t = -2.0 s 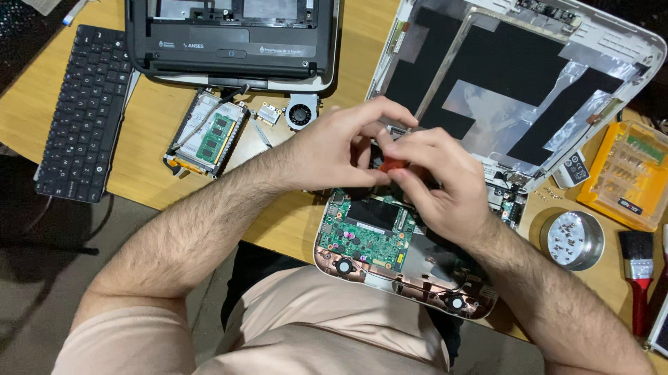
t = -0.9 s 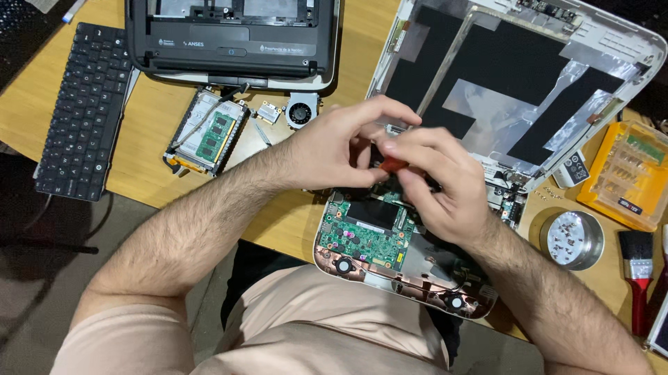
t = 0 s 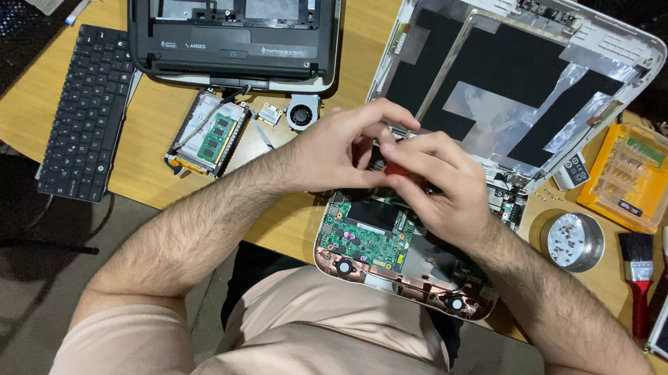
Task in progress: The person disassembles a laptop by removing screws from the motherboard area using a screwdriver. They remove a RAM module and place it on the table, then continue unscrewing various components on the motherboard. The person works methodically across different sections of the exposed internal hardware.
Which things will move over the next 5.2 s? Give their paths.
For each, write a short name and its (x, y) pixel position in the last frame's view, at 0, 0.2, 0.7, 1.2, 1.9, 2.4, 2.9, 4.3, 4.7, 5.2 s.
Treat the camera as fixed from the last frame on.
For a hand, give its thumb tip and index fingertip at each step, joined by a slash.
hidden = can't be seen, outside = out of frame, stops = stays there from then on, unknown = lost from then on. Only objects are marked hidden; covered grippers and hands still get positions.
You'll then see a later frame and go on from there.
red and orange screwdriver: (396, 169) (398, 167) (401, 166) (414, 150) (416, 155) (433, 148) (438, 147) (438, 192) (443, 217) (459, 278)
left hand: (399, 184)/(414, 132) (388, 176)/(419, 136) (397, 179)/(420, 134) (362, 165)/(413, 116) (365, 175)/(414, 122) (369, 168)/(372, 168) (384, 178)/(382, 175) (401, 170)/(396, 170) (412, 195)/(392, 184) (431, 319)/(410, 307)
right hand: (389, 172)/(389, 148) (402, 172)/(389, 138) (400, 175)/(393, 132) (403, 155)/(407, 126) (402, 157)/(406, 134) (427, 146)/(432, 127) (432, 144)/(441, 127) (399, 166)/(398, 161) (409, 184)/(403, 185) (438, 246)/(444, 244)

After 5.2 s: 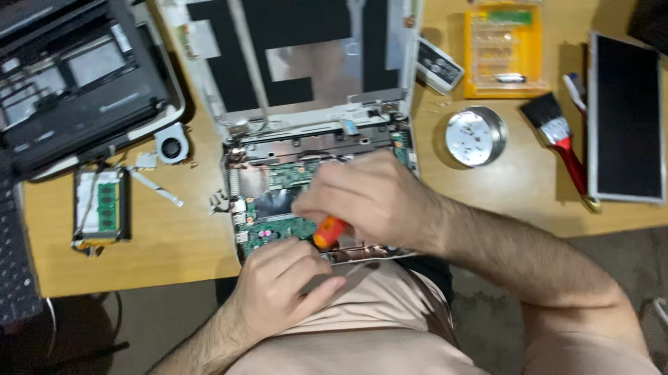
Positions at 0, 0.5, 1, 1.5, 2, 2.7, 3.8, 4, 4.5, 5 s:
red and orange screwdriver: (329, 230) (491, 207) (507, 175) (517, 200) (415, 175) (379, 162) (360, 189) (355, 190) (345, 193) hidden
left hand: (344, 276)/(325, 273) (397, 259)/(373, 256) (394, 261)/(372, 256) (390, 266)/(372, 266) (308, 248)/(292, 256) (252, 217)/(249, 195) (213, 220)/(211, 201) (244, 230)/(240, 204) (241, 246)/(240, 196) (264, 257)/(252, 196)
right hand: (296, 211)/(300, 207) (476, 182)/(479, 179) (495, 157)/(492, 150) (494, 167)/(506, 171) (401, 175)/(384, 179) (354, 170)/(361, 160) (372, 189)/(371, 188) (368, 191)/(366, 188) (341, 241)/(346, 211) (337, 239)/(334, 213)

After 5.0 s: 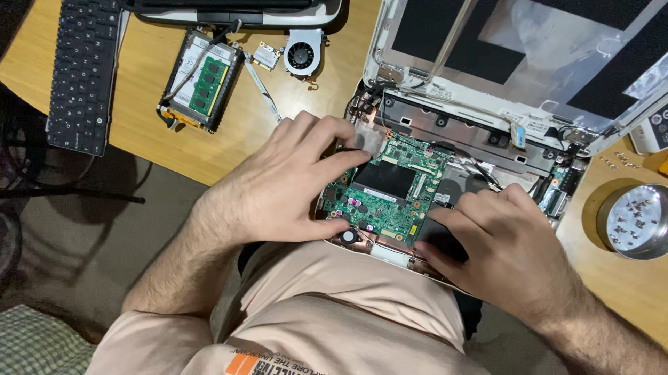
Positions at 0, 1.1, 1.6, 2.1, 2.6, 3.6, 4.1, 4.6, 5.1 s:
green laptop motherboard: (384, 191) (384, 189) (392, 189) (392, 188) (393, 187) (410, 186) (409, 187) stops
left hand: (342, 222)/(364, 154) (340, 226)/(371, 157) (373, 244)/(382, 155) (365, 238)/(371, 160) (362, 226)/(368, 166) (417, 250)/(397, 157) (413, 248)/(389, 166) (416, 242)/(377, 187) (414, 252)/(378, 184)
right hand: (419, 242)/(435, 215) (422, 229)/(430, 212) (420, 226)/(432, 213) (421, 226)/(430, 215) (420, 227)/(432, 218) (417, 227)/(429, 218) (410, 242)/(426, 234) (412, 238)/(413, 230) (409, 246)/(419, 237)

